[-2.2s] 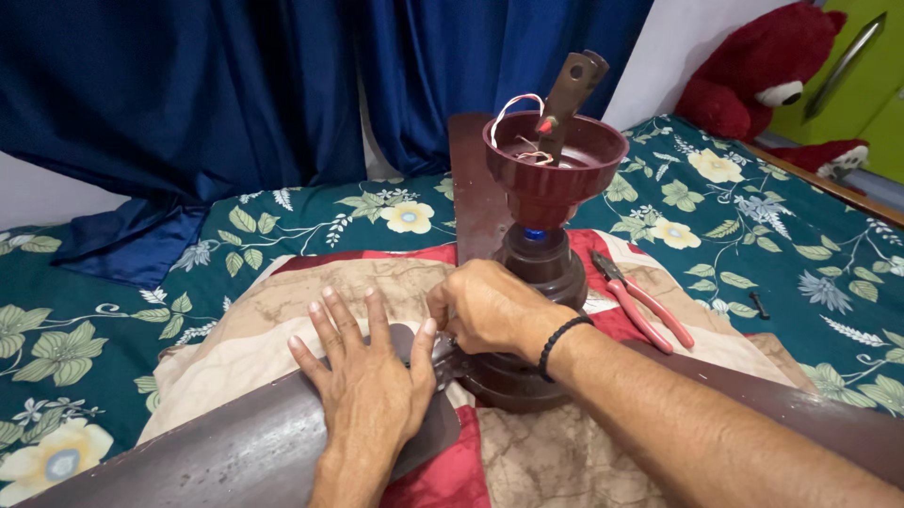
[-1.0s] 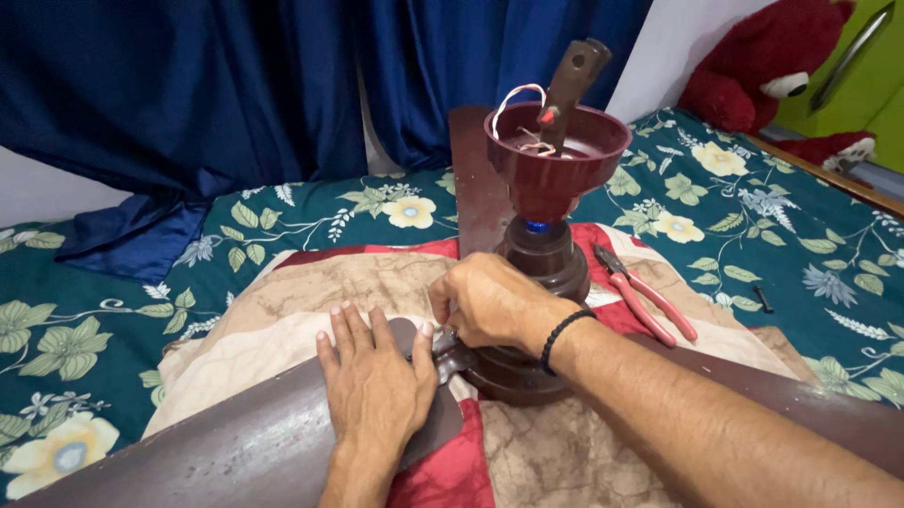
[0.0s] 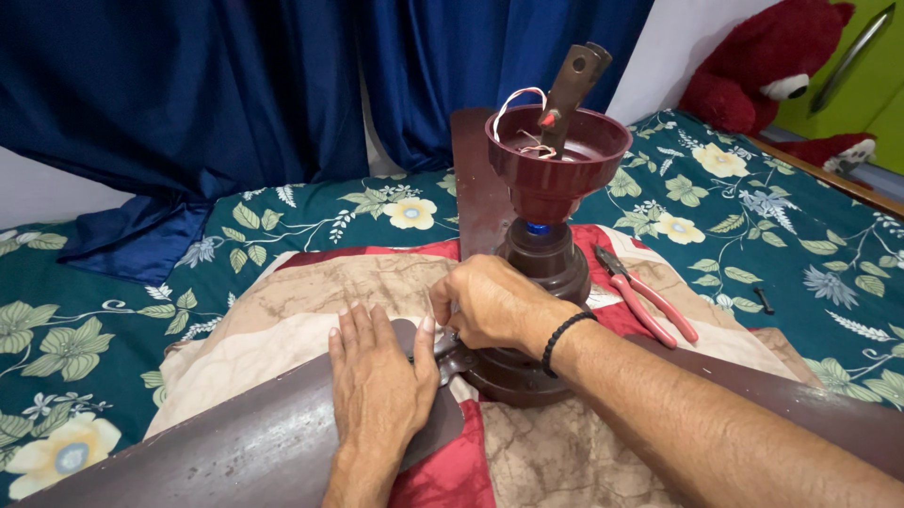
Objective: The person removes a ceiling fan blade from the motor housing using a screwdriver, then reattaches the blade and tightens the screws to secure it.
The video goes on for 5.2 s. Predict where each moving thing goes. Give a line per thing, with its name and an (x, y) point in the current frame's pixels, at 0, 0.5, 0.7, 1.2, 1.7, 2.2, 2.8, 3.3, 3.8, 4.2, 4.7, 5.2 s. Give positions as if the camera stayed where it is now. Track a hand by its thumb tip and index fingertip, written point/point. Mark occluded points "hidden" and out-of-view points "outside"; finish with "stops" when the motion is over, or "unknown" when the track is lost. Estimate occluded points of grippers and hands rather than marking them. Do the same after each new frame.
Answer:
left hand: (427, 326)/(370, 306) (409, 305)/(367, 292) (363, 301)/(358, 288) (320, 309)/(327, 279) (330, 297)/(343, 283) (338, 298)/(344, 279) (340, 294)/(347, 278) stops

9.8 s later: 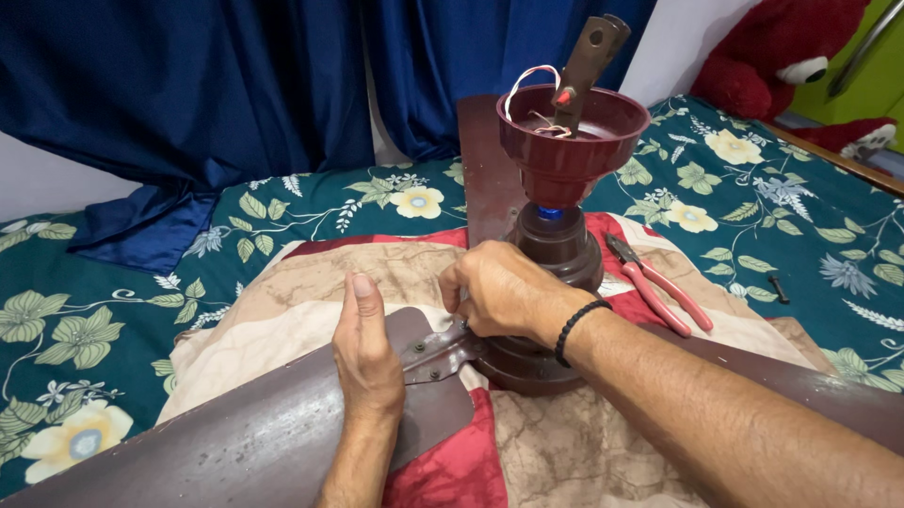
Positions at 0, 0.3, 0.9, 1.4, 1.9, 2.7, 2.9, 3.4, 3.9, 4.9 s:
left hand: (358, 280)/(356, 264) (360, 280)/(355, 266) (359, 281)/(355, 265) (360, 282)/(357, 264) (359, 281)/(357, 265) (360, 284)/(357, 269) (360, 279)/(355, 265) (471, 281)/(474, 294) (461, 288)/(450, 307) (505, 281)/(410, 199)
right hand: (473, 308)/(453, 306) (474, 308)/(453, 306) (473, 309)/(452, 307) (473, 308)/(452, 306) (473, 309)/(452, 307) (472, 310)/(454, 309) (473, 309)/(456, 312) (473, 315)/(456, 316) (473, 316)/(456, 318) (438, 326)/(421, 303)

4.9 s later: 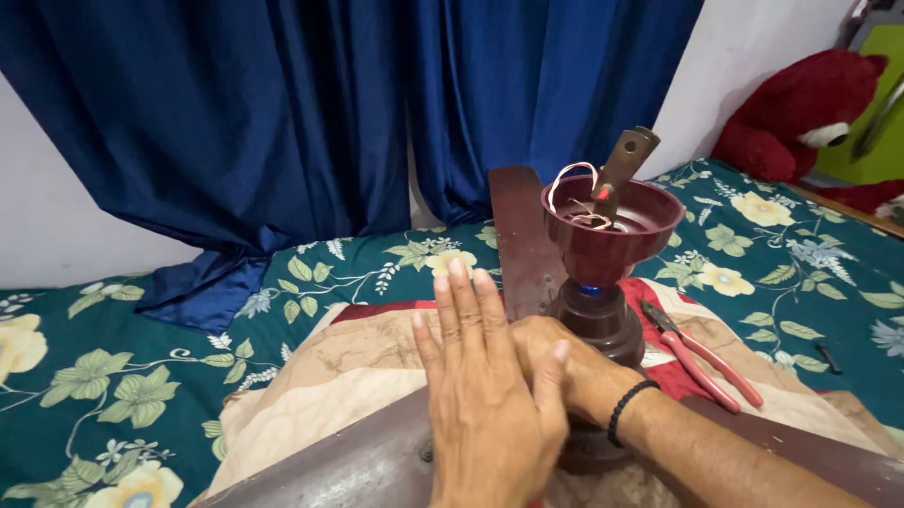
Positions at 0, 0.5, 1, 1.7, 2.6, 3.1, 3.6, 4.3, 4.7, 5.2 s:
left hand: (560, 343)/(472, 266) (550, 347)/(462, 285) (376, 342)/(400, 305) (515, 350)/(404, 294) (529, 383)/(535, 367) (532, 385)/(540, 380) (528, 389)/(537, 386) (452, 350)/(448, 325) stops
right hand: (488, 381)/(470, 357) (503, 384)/(499, 364) (523, 378)/(507, 379) (522, 375)/(507, 373) (539, 363)/(530, 353) (535, 367)/(536, 356) (534, 375)/(519, 370) (529, 373)/(528, 349) (529, 375)/(530, 338) (537, 374)/(548, 357)

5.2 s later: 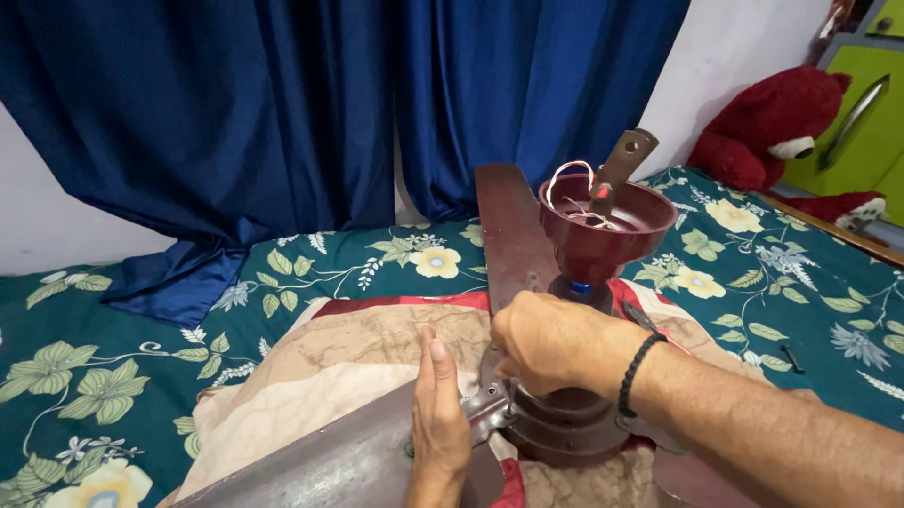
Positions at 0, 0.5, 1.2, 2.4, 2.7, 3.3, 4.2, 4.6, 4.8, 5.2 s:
left hand: (430, 344)/(427, 326) (429, 346)/(431, 326) (494, 395)/(503, 378) (500, 427)/(498, 391) (498, 427)/(499, 393) (465, 351)/(430, 336) (476, 354)/(436, 330) stops
right hand: (513, 375)/(523, 358) (506, 373)/(500, 376) (504, 377)/(496, 368) (513, 416)/(509, 406) (508, 417)/(510, 409) (506, 419)/(506, 410) (504, 408)/(515, 403) (505, 410)/(512, 402) (500, 416)/(513, 404) (502, 418)/(506, 403)

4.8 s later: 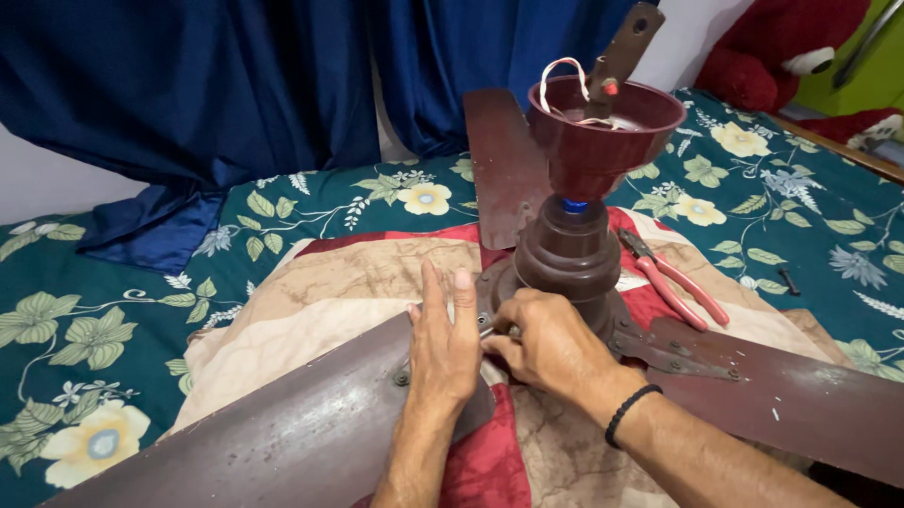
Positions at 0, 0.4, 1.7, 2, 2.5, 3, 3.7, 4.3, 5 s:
small screwdriver with clear handle: (514, 333) (514, 334) (508, 338) (510, 340) (515, 343) (520, 347) (540, 351) (559, 355) (636, 301)
left hand: (464, 280)/(424, 258) (464, 280)/(424, 261) (458, 281)/(426, 264) (460, 278)/(429, 264) (460, 275)/(430, 261) (371, 271)/(435, 254) (405, 274)/(468, 256) (492, 281)/(506, 270) (477, 238)/(481, 209)
right hand: (492, 343)/(505, 332) (494, 345)/(498, 331) (495, 339)/(504, 332) (492, 345)/(490, 324) (509, 341)/(490, 327) (458, 302)/(457, 300) (479, 327)/(476, 312) (508, 279)/(498, 280) (639, 238)/(607, 185)

